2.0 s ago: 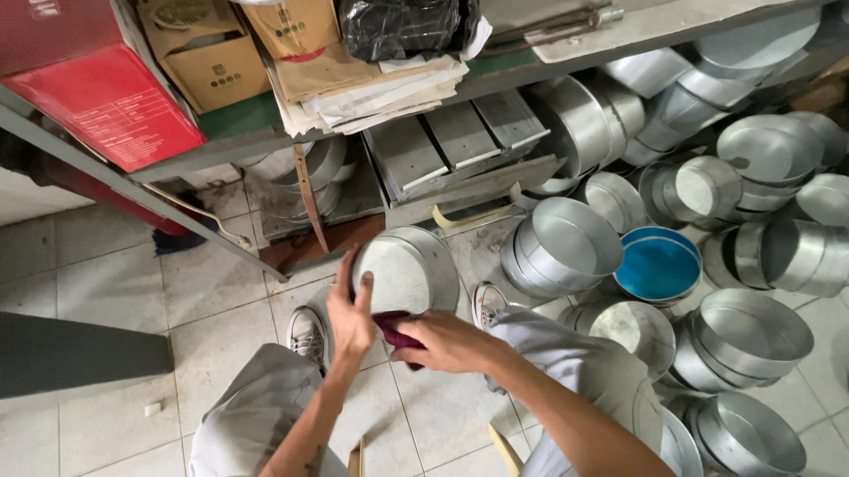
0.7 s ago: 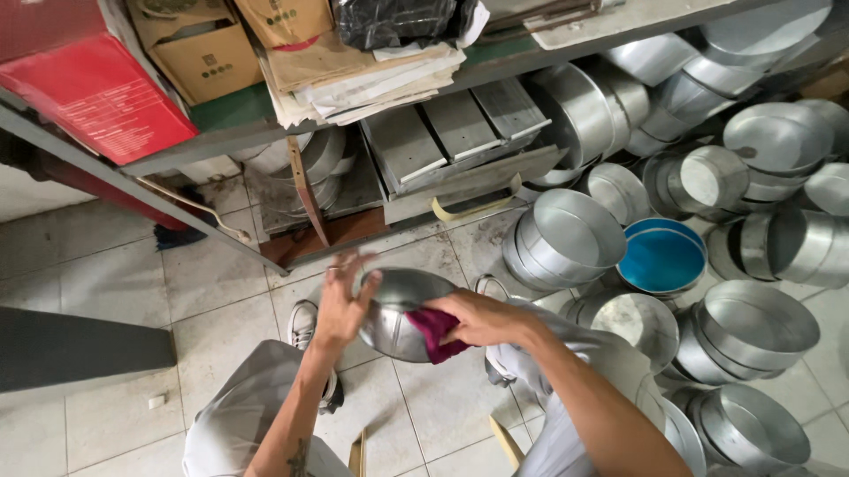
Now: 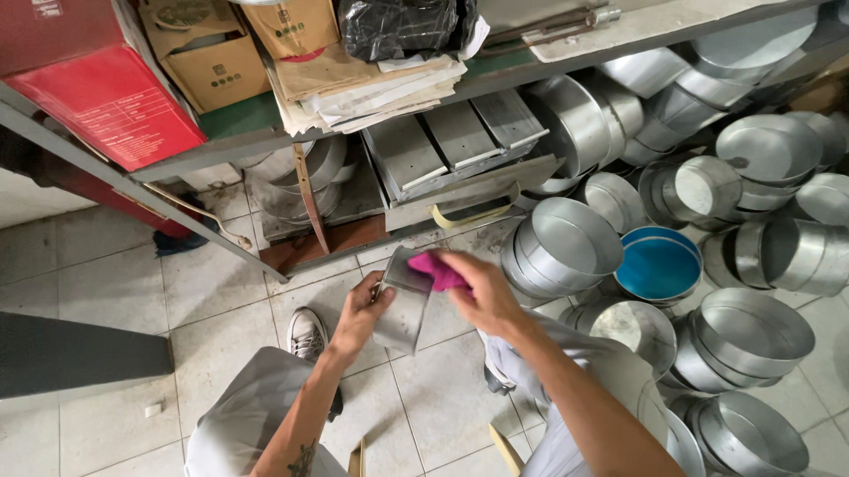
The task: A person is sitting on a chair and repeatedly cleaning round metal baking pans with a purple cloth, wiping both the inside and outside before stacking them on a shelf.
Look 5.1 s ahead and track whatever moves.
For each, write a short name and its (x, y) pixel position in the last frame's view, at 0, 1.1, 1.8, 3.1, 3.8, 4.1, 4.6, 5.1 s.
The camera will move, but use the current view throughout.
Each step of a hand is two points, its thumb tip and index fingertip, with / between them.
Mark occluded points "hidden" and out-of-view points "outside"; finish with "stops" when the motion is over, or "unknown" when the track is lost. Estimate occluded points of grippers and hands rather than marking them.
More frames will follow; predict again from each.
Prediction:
round metal baking pan: (403, 301) (403, 317) (393, 317) (407, 306) (395, 298) (392, 318) (410, 332) (432, 269)
purple cloth: (436, 270) (436, 265) (408, 281) (436, 265) (430, 278) (407, 284) (439, 286) (410, 309)
left hand: (393, 301)/(401, 293) (394, 328)/(410, 298) (391, 310)/(395, 301) (394, 305)/(377, 326) (373, 299)/(381, 296) (387, 304)/(384, 320) (383, 312)/(391, 328) (374, 274)/(377, 269)
right hand: (452, 296)/(428, 271) (448, 266)/(445, 274) (414, 299)/(403, 281) (445, 258)/(428, 268) (438, 285)/(420, 261) (419, 304)/(402, 284) (435, 274)/(427, 291) (403, 323)/(421, 324)

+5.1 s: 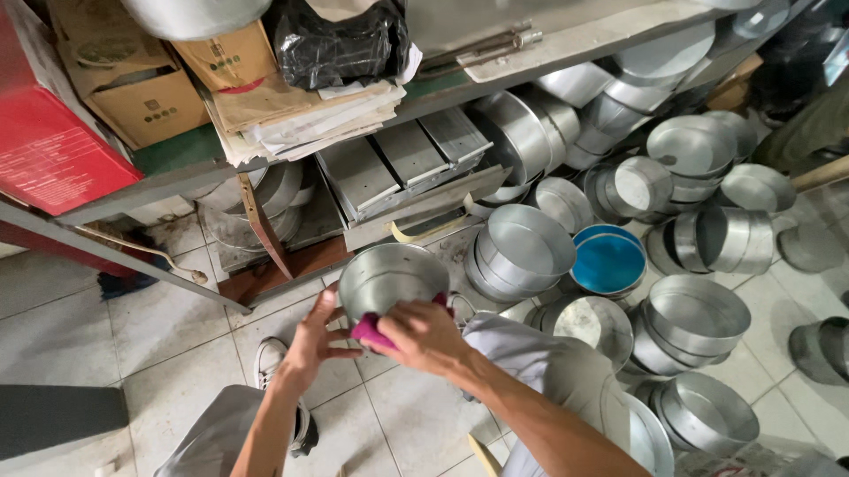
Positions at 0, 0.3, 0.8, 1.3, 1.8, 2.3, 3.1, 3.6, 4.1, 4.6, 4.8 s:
round metal baking pan: (393, 288) (378, 311) (395, 323) (376, 310) (349, 297) (350, 312) (360, 343) (377, 362) (362, 317) (366, 336) (374, 311)
purple cloth: (374, 330) (384, 331) (374, 311) (369, 361) (369, 354) (383, 346) (415, 326) (406, 320) (380, 286) (365, 292) (399, 274)
left hand: (336, 298)/(340, 292) (344, 309)/(336, 286) (357, 307)/(358, 280) (354, 322)/(341, 284) (319, 308)/(304, 277) (308, 298)/(304, 295) (327, 318)/(328, 339) (376, 355)/(360, 370) (353, 320)/(356, 313) (352, 319)/(362, 340) (358, 324)/(362, 345)
right hand: (368, 345)/(386, 343) (379, 324)/(382, 334) (372, 366)/(366, 351) (384, 362)/(375, 359) (371, 375)/(364, 355) (383, 373)/(373, 357) (399, 346)/(403, 337) (385, 328)/(387, 324) (384, 321)/(377, 304) (377, 315)/(365, 303) (406, 273)/(390, 284)

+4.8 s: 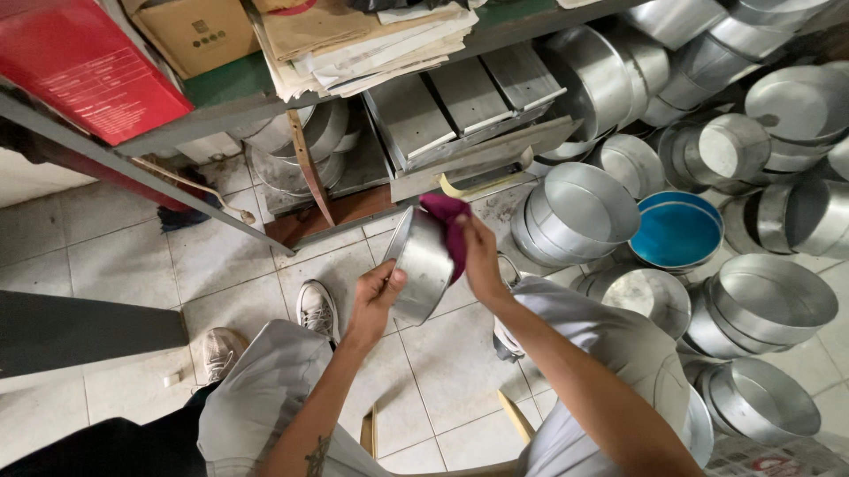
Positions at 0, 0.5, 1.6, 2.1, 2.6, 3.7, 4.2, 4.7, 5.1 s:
round metal baking pan: (419, 265) (408, 291) (402, 299) (427, 275) (399, 293) (427, 282) (405, 298) (410, 297) (419, 283)
purple cloth: (450, 229) (412, 251) (415, 260) (466, 235) (415, 264) (460, 238) (417, 268) (420, 253) (446, 251)
left hand: (403, 277)/(406, 298) (406, 286)/(412, 267) (399, 278)/(405, 275) (397, 280)/(407, 285) (395, 277)/(407, 267) (408, 288)/(419, 269) (385, 266)/(413, 266) (397, 274)/(409, 273) (402, 291)/(416, 265)
right hand: (457, 229)/(439, 239) (416, 276)/(406, 260) (419, 272)/(414, 275) (472, 226)/(466, 242) (419, 270)/(416, 268) (471, 225)/(461, 245) (417, 282)/(414, 279) (432, 264)/(422, 262) (462, 239)/(451, 254)

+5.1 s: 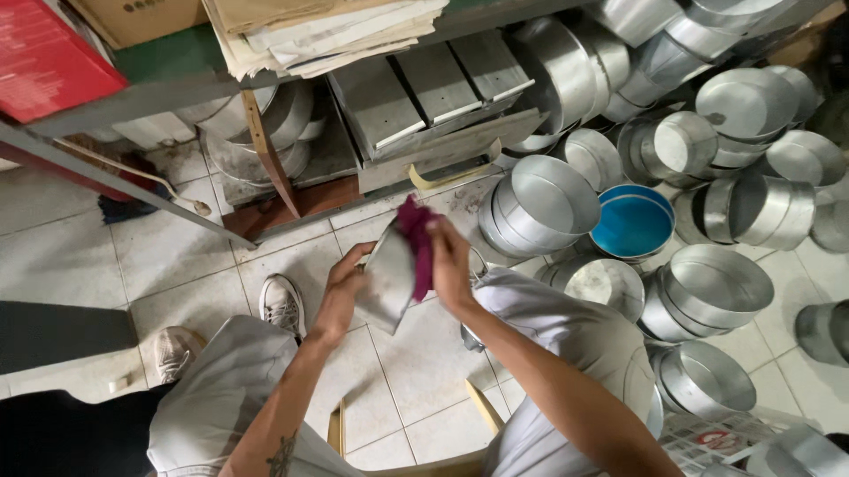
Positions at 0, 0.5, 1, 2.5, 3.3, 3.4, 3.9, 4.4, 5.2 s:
round metal baking pan: (389, 276) (371, 291) (373, 296) (381, 304) (409, 254) (404, 243) (410, 268) (410, 277) (384, 254)
purple cloth: (417, 242) (376, 257) (386, 251) (390, 263) (427, 282) (437, 284) (389, 263) (398, 259) (371, 316)
left hand: (370, 284)/(385, 257) (361, 246)/(375, 246) (365, 269)/(375, 265) (384, 280)/(388, 283) (337, 243)/(339, 242) (362, 252)/(349, 236) (366, 248)/(367, 231) (370, 256)/(370, 228) (372, 272)/(347, 231)
right hand: (433, 231)/(421, 246) (370, 305)/(364, 295) (393, 292)/(381, 280) (398, 266)/(385, 253) (400, 308)/(410, 294) (390, 325)/(395, 310) (385, 297)/(380, 280) (377, 316)/(363, 303) (376, 322)/(367, 321)

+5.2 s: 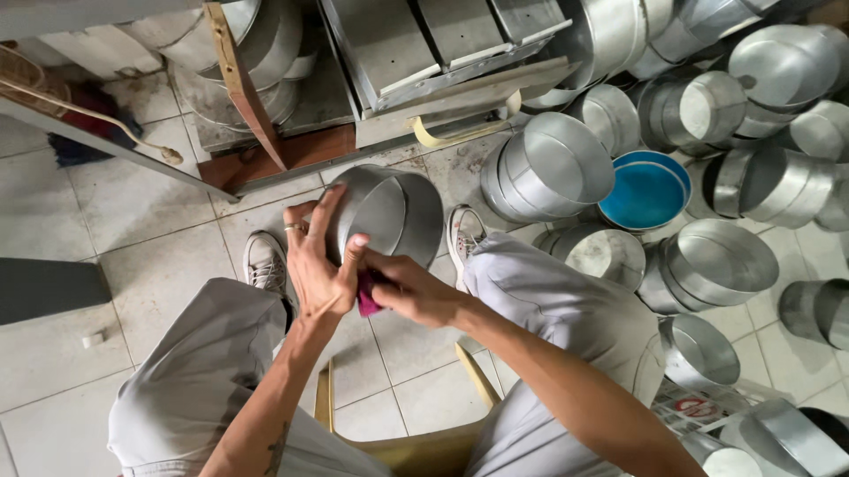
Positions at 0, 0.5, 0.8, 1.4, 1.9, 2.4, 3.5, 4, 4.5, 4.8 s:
round metal baking pan: (385, 223) (380, 211) (378, 216) (373, 220) (379, 220) (372, 238) (373, 229) (359, 220) (388, 275) (360, 268)
purple cloth: (369, 291) (364, 276) (361, 297) (360, 282) (381, 265) (376, 287) (361, 298) (362, 277) (408, 262) (429, 245)
left hand: (372, 244)/(342, 193) (356, 241)/(327, 186) (367, 245)/(333, 191) (350, 231)/(327, 191) (355, 234)/(321, 198) (342, 233)/(337, 189) (338, 227)/(331, 189) (316, 211)/(306, 179) (379, 246)/(372, 268) (327, 232)/(326, 259)
right hand: (375, 299)/(364, 297) (374, 305)/(367, 292) (358, 300)/(349, 308) (368, 319)/(369, 312) (383, 304)/(389, 299) (402, 333)/(379, 312) (353, 348)/(357, 312) (373, 314)/(377, 300) (398, 295)/(417, 292) (411, 277)/(431, 278)

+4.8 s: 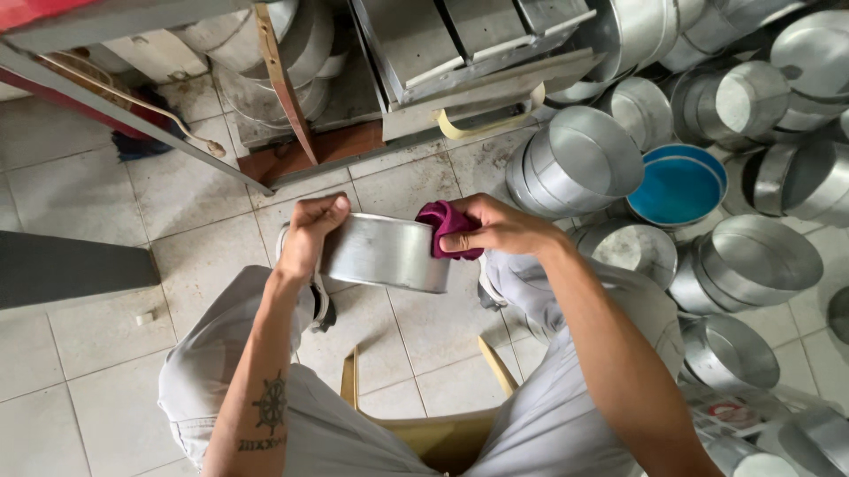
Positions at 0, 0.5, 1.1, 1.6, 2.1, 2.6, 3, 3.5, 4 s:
round metal baking pan: (385, 252) (398, 236) (382, 242) (401, 234) (404, 224) (391, 241) (398, 235) (404, 221) (407, 225)
purple cloth: (450, 229) (473, 171) (412, 209) (414, 203) (448, 193) (396, 203) (426, 202) (440, 231) (443, 213)
left hand: (355, 219)/(354, 244) (395, 248)/(402, 241) (371, 209)/(381, 222) (389, 221)/(386, 248) (391, 223)/(403, 217) (360, 198)/(383, 200) (362, 212)/(384, 206) (398, 233)/(401, 232) (393, 234)/(402, 235)
right hand: (432, 259)/(451, 261) (493, 175)/(486, 179) (395, 253)/(368, 215) (432, 225)/(407, 194) (459, 180)/(444, 189) (406, 252)/(377, 229) (425, 209)/(407, 218) (447, 193)/(418, 205) (443, 196)/(420, 208)

